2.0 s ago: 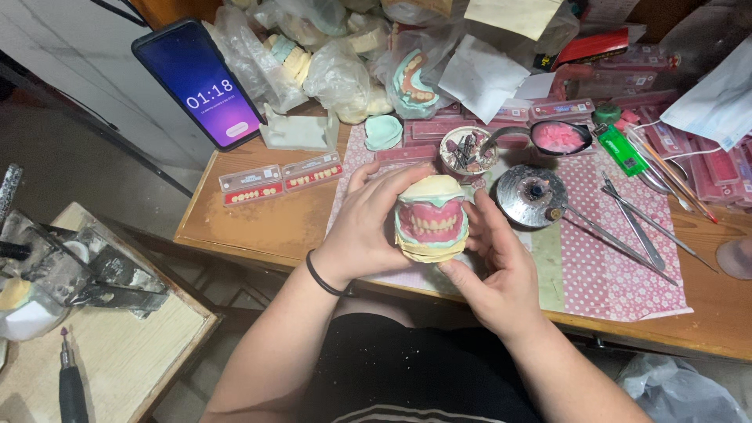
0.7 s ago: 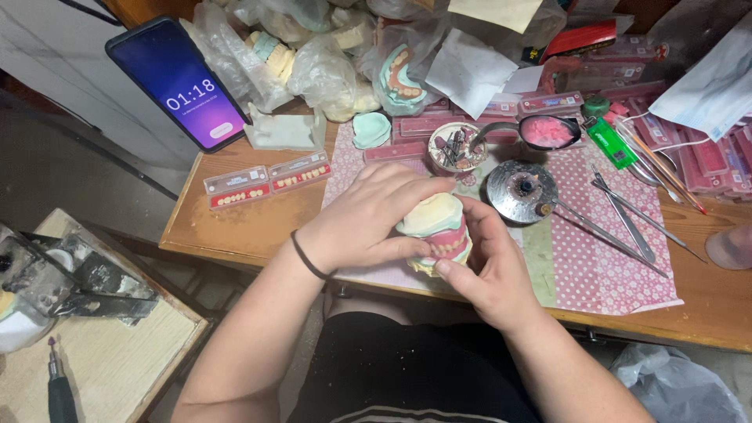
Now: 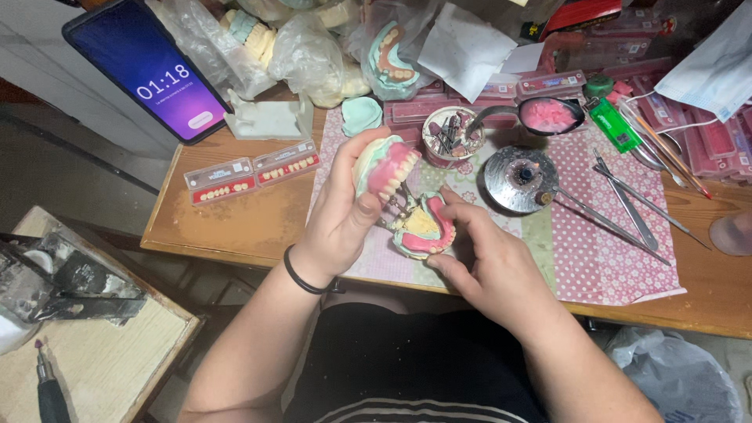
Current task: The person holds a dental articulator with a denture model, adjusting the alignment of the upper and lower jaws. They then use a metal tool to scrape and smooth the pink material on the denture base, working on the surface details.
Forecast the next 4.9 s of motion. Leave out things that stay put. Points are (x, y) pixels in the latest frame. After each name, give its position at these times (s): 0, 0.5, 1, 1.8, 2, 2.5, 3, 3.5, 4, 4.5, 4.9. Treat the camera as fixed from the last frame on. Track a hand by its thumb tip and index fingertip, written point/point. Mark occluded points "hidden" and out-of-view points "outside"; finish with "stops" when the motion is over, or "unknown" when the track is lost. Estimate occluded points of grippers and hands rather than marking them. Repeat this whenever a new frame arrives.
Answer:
dental articulator with denture model: (403, 200) (402, 193) (403, 189) (401, 189) (402, 191) (397, 183) (399, 187) (398, 186) (398, 190) (389, 193) (417, 229)
left hand: (363, 198)/(379, 130) (435, 290)/(428, 278) (439, 251)/(438, 238) (432, 252)/(424, 249) (431, 253)/(425, 249) (432, 246)/(425, 242) (429, 243)/(415, 250) (429, 242)/(415, 249) (388, 226)/(319, 158) (394, 158)/(379, 119) (426, 197)/(431, 165)
right hand: (429, 261)/(442, 211) (432, 260)/(441, 218) (436, 257)/(442, 217) (446, 252)/(448, 240) (446, 252)/(448, 241) (442, 253)/(445, 247) (444, 247)/(446, 248) (443, 246)/(446, 248) (431, 262)/(439, 192) (413, 285)/(439, 189) (409, 300)/(466, 175)

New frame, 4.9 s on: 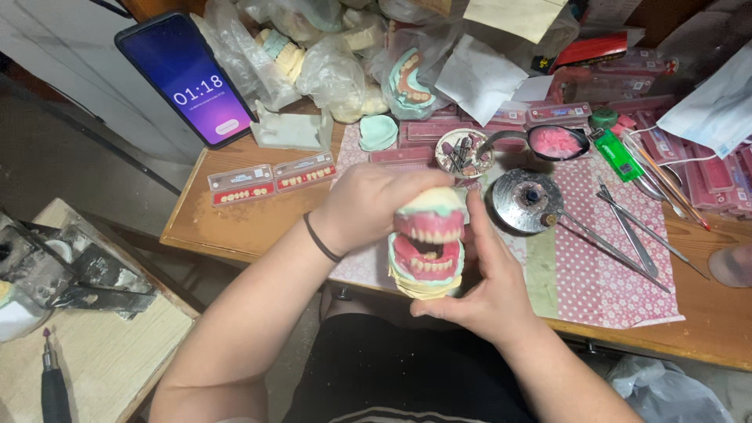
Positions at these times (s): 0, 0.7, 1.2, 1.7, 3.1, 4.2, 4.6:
dental articulator with denture model: (428, 241) (434, 253) (438, 249) (467, 235) (486, 211) (476, 219) (484, 218)
translucent pink plastic torch bottle: (732, 266) (732, 266) (732, 266) (732, 266) (549, 266) outside outside
left hand: (438, 211)/(444, 181) (433, 215)/(456, 200) (399, 216)/(466, 193) (446, 287)/(461, 188) (465, 264)/(468, 187) (467, 270)/(448, 196) (473, 267)/(454, 195)
right hand: (416, 309)/(476, 193) (425, 313)/(462, 205) (433, 307)/(468, 204) (486, 282)/(473, 209) (516, 285)/(559, 248) outside (751, 272)/outside

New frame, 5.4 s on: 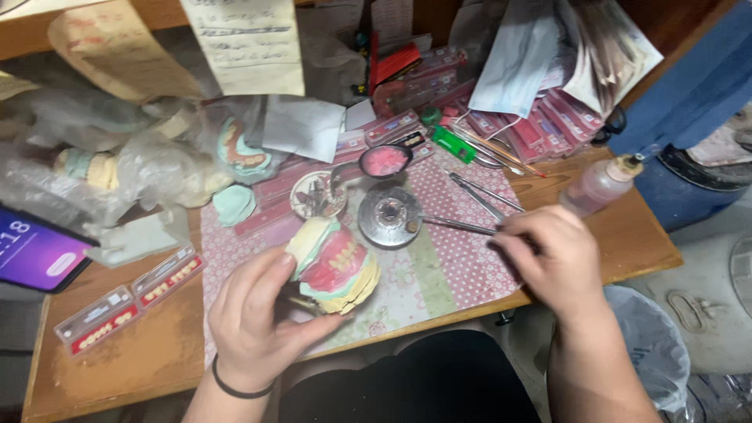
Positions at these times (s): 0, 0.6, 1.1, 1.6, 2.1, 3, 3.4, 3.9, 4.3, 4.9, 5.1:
double-ended metal wax spatula: (479, 230) (477, 221) (473, 200) (470, 199) (468, 196) (481, 201) (479, 200) (478, 202) (479, 202) (479, 203) (487, 243)
right hand: (492, 237)/(502, 233) (457, 251)/(462, 216) (461, 200)/(449, 188) (459, 198)/(442, 188) (464, 198)/(446, 190) (483, 185)/(466, 195) (482, 184)/(464, 194) (478, 187)/(462, 196) (477, 186)/(461, 197) (479, 187)/(463, 198) (479, 235)/(461, 243)

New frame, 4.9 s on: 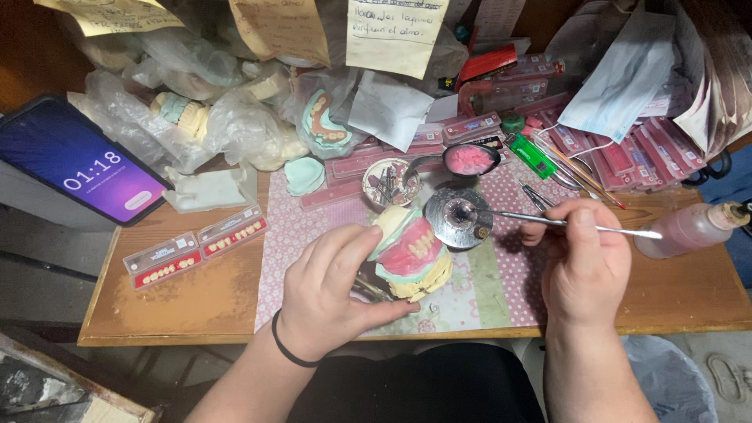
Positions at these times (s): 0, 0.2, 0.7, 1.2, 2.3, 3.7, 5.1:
double-ended metal wax spatula: (564, 223) (575, 267) (541, 284) (542, 281) (558, 208) (555, 205) (532, 268)
right hand: (581, 207)/(554, 215) (586, 258)/(556, 261) (567, 288)/(540, 281) (568, 282)/(534, 276) (559, 199)/(543, 194) (562, 194)/(534, 190) (552, 268)/(522, 263)

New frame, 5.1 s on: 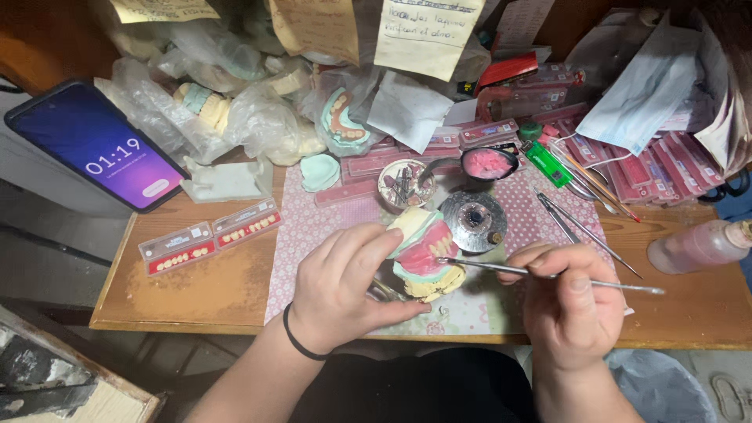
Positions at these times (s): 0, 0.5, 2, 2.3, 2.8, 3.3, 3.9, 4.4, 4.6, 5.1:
double-ended metal wax spatula: (550, 275) (546, 280) (542, 269) (547, 274) (546, 258) (586, 215) (580, 220) (583, 220) (567, 225) (569, 224)
right hand: (571, 276)/(539, 270) (565, 283)/(532, 274) (564, 265)/(536, 263) (569, 270)/(540, 268) (573, 252)/(543, 253) (585, 208)/(563, 195) (576, 211)/(559, 199) (581, 213)/(564, 200) (562, 220)/(545, 205) (565, 217)/(549, 201)

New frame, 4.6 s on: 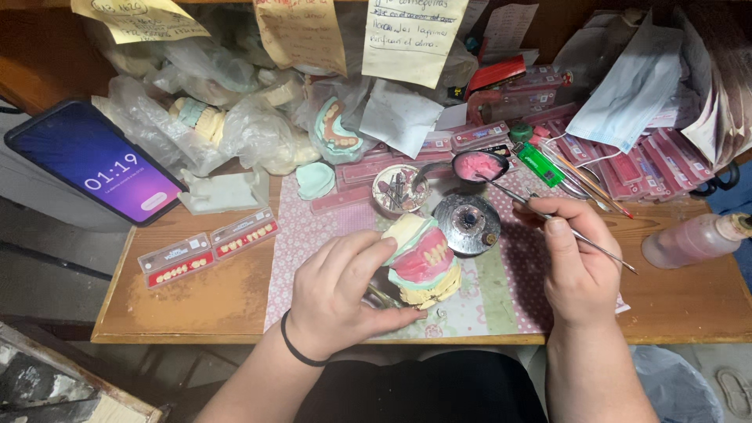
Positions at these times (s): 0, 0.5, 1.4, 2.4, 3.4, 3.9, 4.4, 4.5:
double-ended metal wax spatula: (558, 223) (560, 222) (562, 213) (563, 224) (550, 273) (537, 264) (530, 263) (529, 258)
left hand: (425, 313)/(387, 243) (425, 313)/(387, 243) (426, 314)/(388, 244) (422, 309)/(385, 240) (408, 304)/(385, 240) stops
right hand: (553, 218)/(537, 204) (556, 215)/(540, 200) (571, 205)/(546, 199) (573, 209)/(546, 214) (567, 272)/(536, 268) (560, 257)/(529, 258) (556, 252)/(526, 258) (559, 249)/(531, 252)

